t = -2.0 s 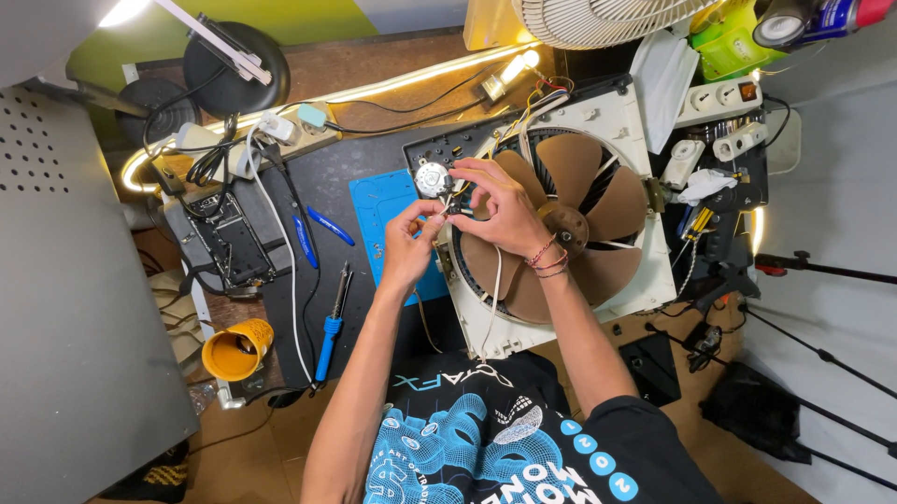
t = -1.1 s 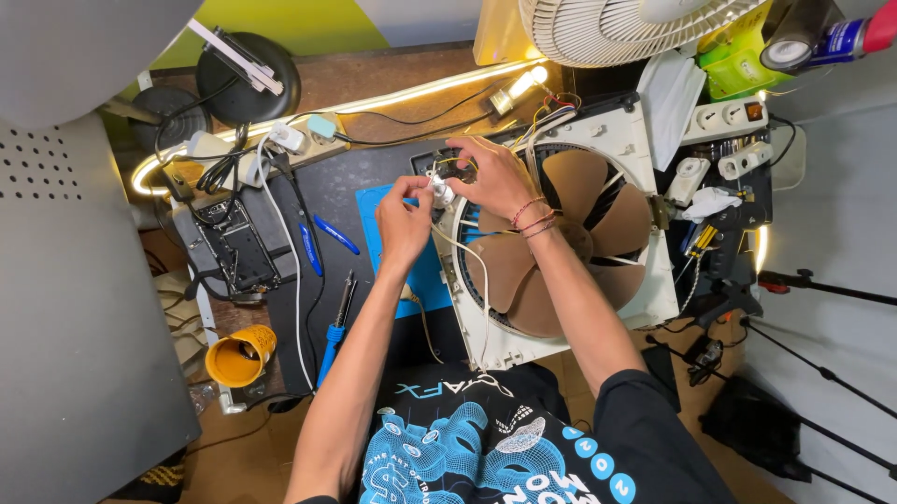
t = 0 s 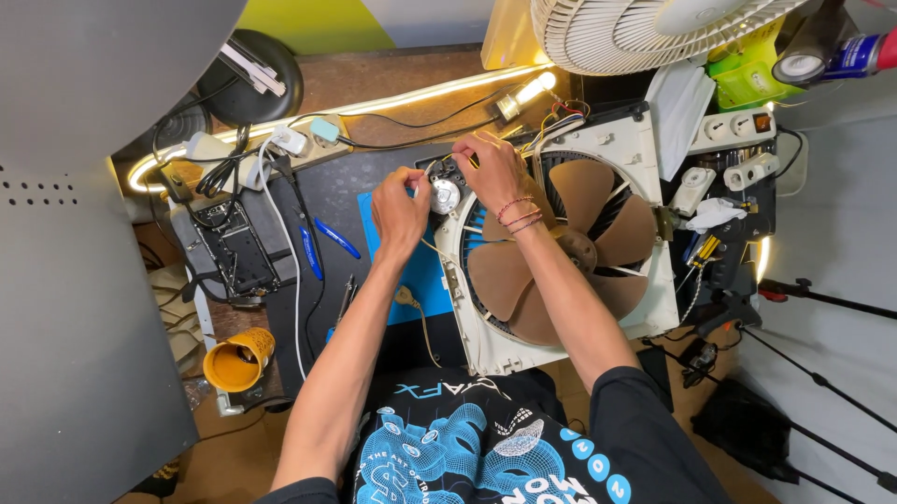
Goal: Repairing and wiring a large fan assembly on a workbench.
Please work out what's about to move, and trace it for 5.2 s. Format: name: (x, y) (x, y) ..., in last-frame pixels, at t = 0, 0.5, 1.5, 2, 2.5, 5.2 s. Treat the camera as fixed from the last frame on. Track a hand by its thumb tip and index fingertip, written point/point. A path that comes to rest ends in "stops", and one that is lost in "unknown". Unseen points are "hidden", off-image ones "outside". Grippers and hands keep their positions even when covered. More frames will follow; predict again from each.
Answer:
small round silver motor: (444, 196) (444, 195) (446, 192) (444, 196) (444, 202) (486, 207)
white power cord with plug: (432, 246) (433, 251) (432, 254) (431, 256) (428, 259) (471, 259)
left hand: (424, 179)/(423, 180) (422, 181)/(421, 183) (430, 185)/(428, 186) (420, 194)/(419, 178) (433, 182)/(437, 174) outside
right hand: (456, 156)/(455, 154) (458, 161)/(456, 161) (441, 165)/(450, 155) (485, 170)/(488, 161) (541, 258)/(539, 249) (697, 255)/(709, 224)

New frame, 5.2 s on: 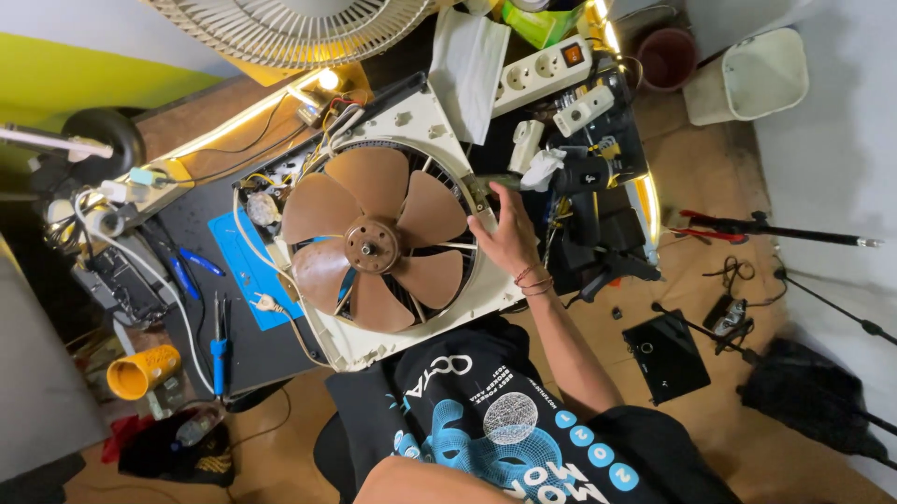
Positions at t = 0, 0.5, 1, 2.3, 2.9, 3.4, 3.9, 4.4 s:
white exhaust fan assembly with brown blades: (376, 244) (374, 243) (377, 245) (368, 250) (339, 252) (319, 267) (278, 292) (267, 300)
left hand: (714, 395)/(758, 392) (784, 472)/(837, 452) unknown
right hand: (471, 217)/(491, 182) (467, 224)/(486, 187) (468, 228)/(488, 189) (428, 296)/(427, 225) (381, 358)/(362, 275) (343, 387)/(324, 309) (303, 412)/(279, 336) (298, 411)/(277, 336)

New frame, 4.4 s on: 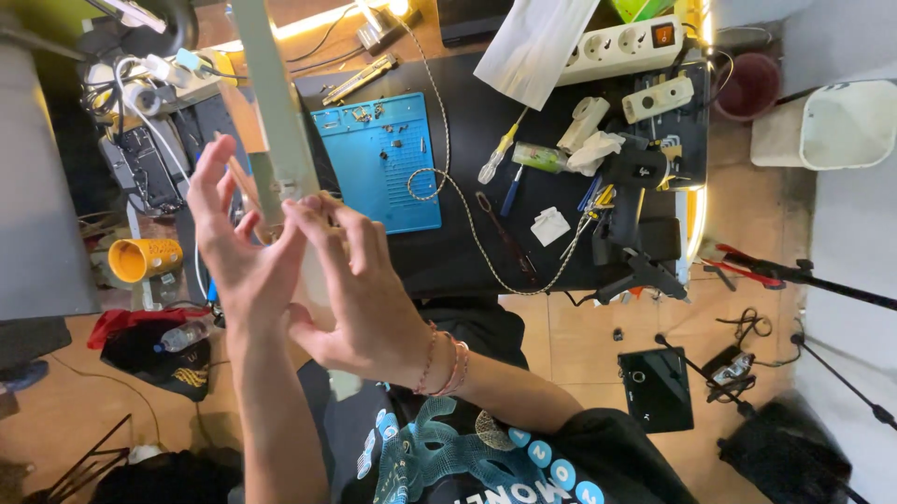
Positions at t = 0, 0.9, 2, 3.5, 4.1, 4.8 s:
white exhaust fan assembly with brown blades: (290, 168) (395, 188) (386, 221) (386, 232) stops
left hand: (304, 199)/(234, 138) (335, 178)/(320, 153) (270, 204)/(268, 199) (212, 166)/(206, 147) (230, 110)/(221, 86) (241, 134)/(239, 122)
right hand: (292, 304)/(292, 208) (490, 197)/(516, 151) (438, 178)/(467, 169) (343, 94)/(342, 84) (244, 94)/(251, 89) (323, 81)/(319, 78)

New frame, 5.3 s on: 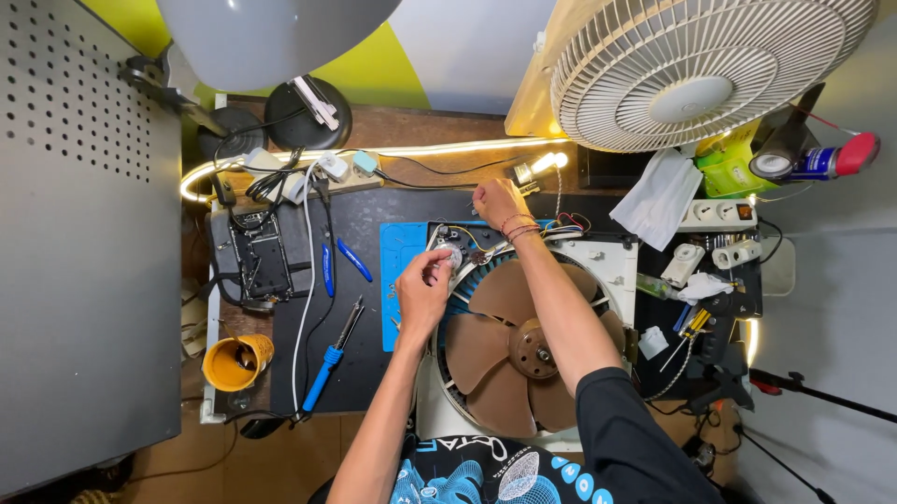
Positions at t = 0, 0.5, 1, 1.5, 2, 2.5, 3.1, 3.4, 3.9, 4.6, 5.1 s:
small black plastic clip: hidden hidden (483, 274) (497, 302) (444, 258) (454, 238) stops
left hand: (447, 266)/(449, 255) (456, 285)/(456, 275) (477, 278)/(475, 267) (502, 306)/(496, 297) (449, 280)/(445, 266) (449, 246)/(449, 236) stops
right hand: (475, 202)/(473, 204) (474, 205)/(473, 206) (491, 278)/(490, 267) (502, 316)/(502, 300) (489, 297)/(486, 289) (482, 245)/(478, 238) (469, 242)/(465, 237) (465, 244)/(462, 238) (466, 242)/(466, 236) (459, 244)/(460, 238) (459, 245)/(463, 243)

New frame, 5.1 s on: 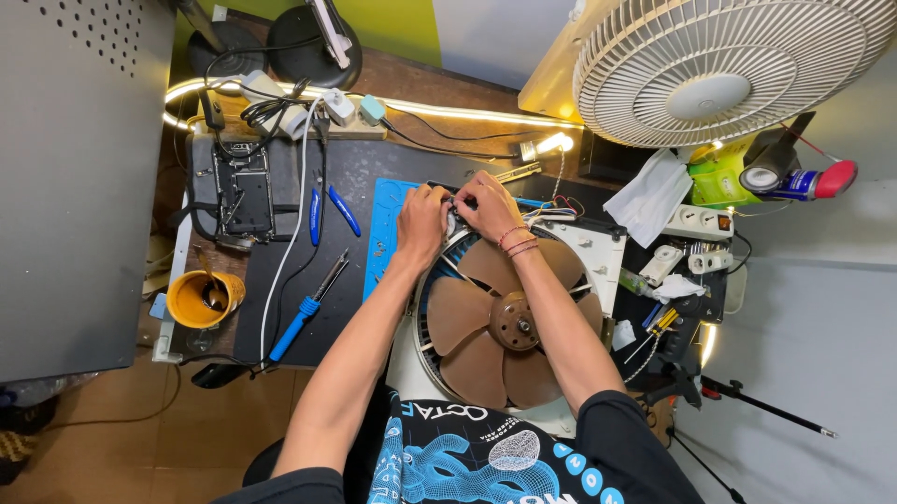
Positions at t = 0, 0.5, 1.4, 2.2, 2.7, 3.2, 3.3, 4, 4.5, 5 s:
right hand: (456, 205)/(461, 204) (457, 200)/(458, 196) (462, 200)/(454, 188) (460, 205)/(458, 200) stops

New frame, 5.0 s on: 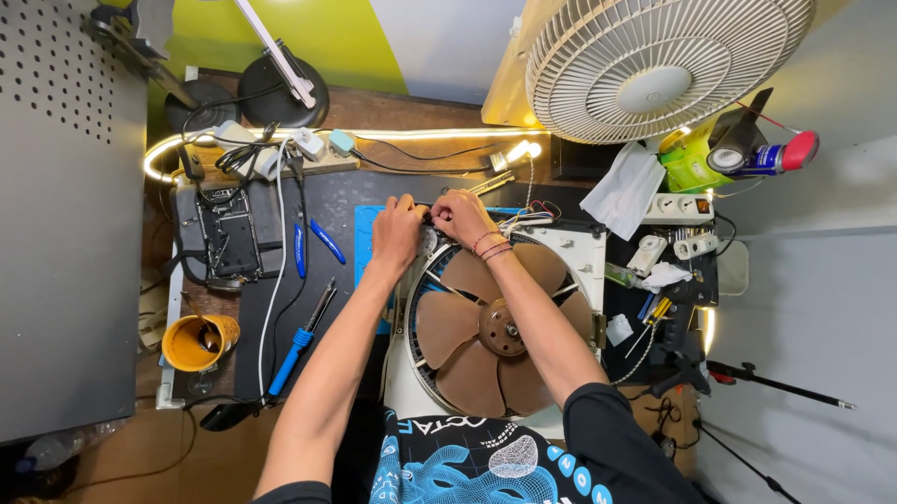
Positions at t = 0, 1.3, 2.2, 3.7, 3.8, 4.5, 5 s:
yellow-handled screwdriver: hidden hidden (658, 265) (653, 279) (656, 280) (664, 324) (505, 286)
left hand: (419, 216)/(424, 215) (414, 207)/(422, 210) (658, 362)/(659, 355) (655, 352)/(659, 346) (657, 352)/(660, 347) (569, 303)/(568, 289) (446, 255)/(448, 247)
right hand: (435, 220)/(436, 218) (440, 219)/(440, 214) (685, 370)/(684, 363) (623, 276)/(621, 275) (626, 276)/(625, 271) (626, 321)/(621, 296) (499, 295)/(501, 273)

